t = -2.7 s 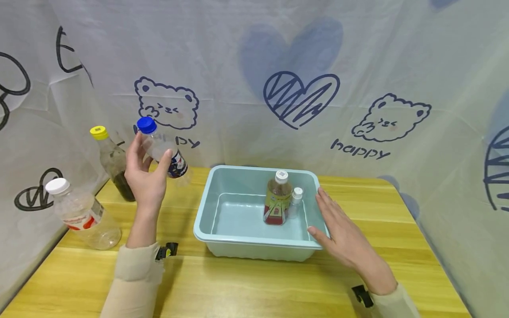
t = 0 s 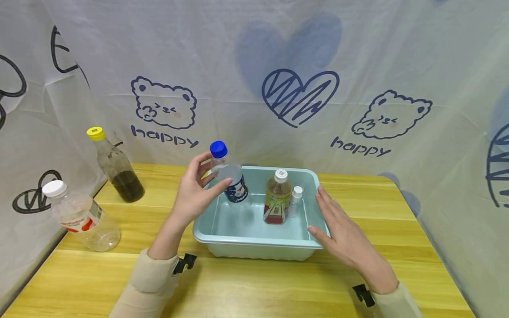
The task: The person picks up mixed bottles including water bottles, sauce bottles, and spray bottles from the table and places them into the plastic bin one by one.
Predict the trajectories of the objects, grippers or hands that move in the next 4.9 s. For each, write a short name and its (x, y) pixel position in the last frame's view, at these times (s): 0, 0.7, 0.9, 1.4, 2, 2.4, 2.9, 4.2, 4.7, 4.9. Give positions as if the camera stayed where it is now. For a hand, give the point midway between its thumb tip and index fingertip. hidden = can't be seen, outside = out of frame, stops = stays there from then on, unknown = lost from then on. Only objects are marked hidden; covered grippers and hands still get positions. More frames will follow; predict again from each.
clear water bottle with blue cap: (231, 179) (241, 190) (240, 190) (242, 191) stops
left hand: (223, 167) (234, 176) (234, 176) (235, 178) (237, 175) (237, 175) (229, 168) (83, 166) (44, 184) (56, 190)

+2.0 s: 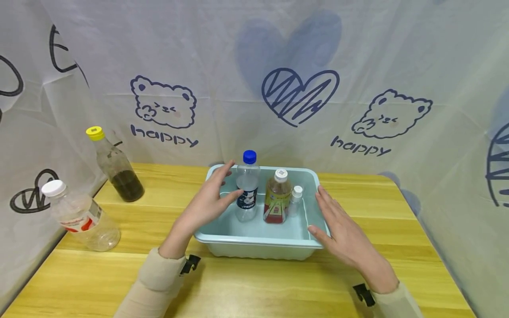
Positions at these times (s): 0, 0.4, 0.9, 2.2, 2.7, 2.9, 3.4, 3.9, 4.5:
left hand: (237, 175) (237, 174) (229, 167) (83, 166) (44, 183) (55, 189) (77, 197) (81, 196) (87, 192)

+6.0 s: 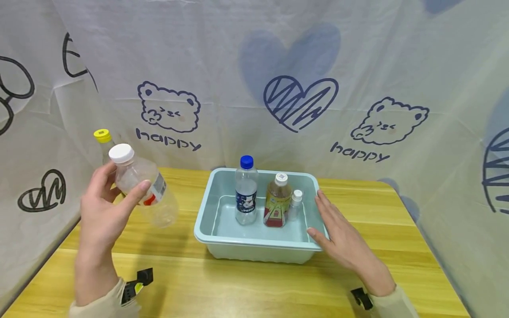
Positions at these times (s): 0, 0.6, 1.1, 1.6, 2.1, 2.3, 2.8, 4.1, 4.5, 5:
clear bottle with white cap and red-white label: (145, 186) (157, 174) (184, 176) (222, 184) (262, 196) (274, 199) (290, 205) (293, 213) stops
left hand: (143, 171) (154, 159) (182, 161) (220, 171) (263, 184) (276, 188) (293, 193) (296, 201) (295, 200) (291, 195)

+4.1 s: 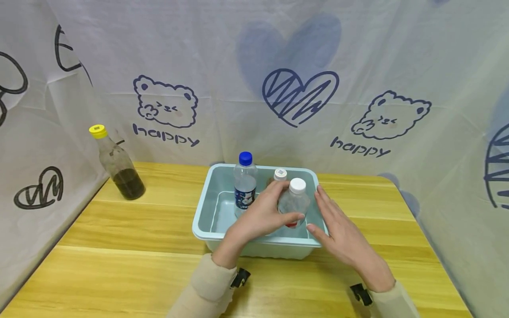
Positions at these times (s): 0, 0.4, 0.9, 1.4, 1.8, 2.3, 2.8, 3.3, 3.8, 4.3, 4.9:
left hand: (295, 197) (294, 196) (290, 191) (273, 182) (249, 176) (208, 164) (167, 160) (130, 156) (113, 152) (111, 149) (119, 154)

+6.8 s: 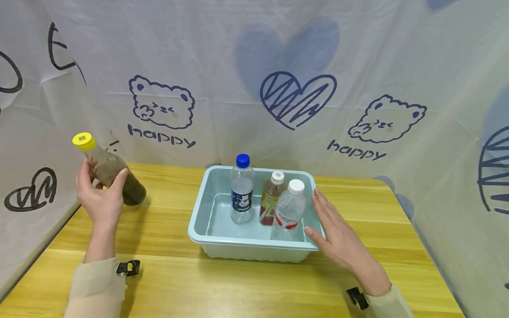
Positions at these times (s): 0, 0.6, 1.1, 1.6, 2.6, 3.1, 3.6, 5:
dark sauce bottle with yellow cap: (112, 171) (120, 156) (138, 153) (153, 157) (229, 183) (252, 198) (257, 205) (256, 211)
left hand: (113, 162) (123, 150) (141, 148) (156, 152) (227, 177) (253, 192) (258, 199) (257, 206)

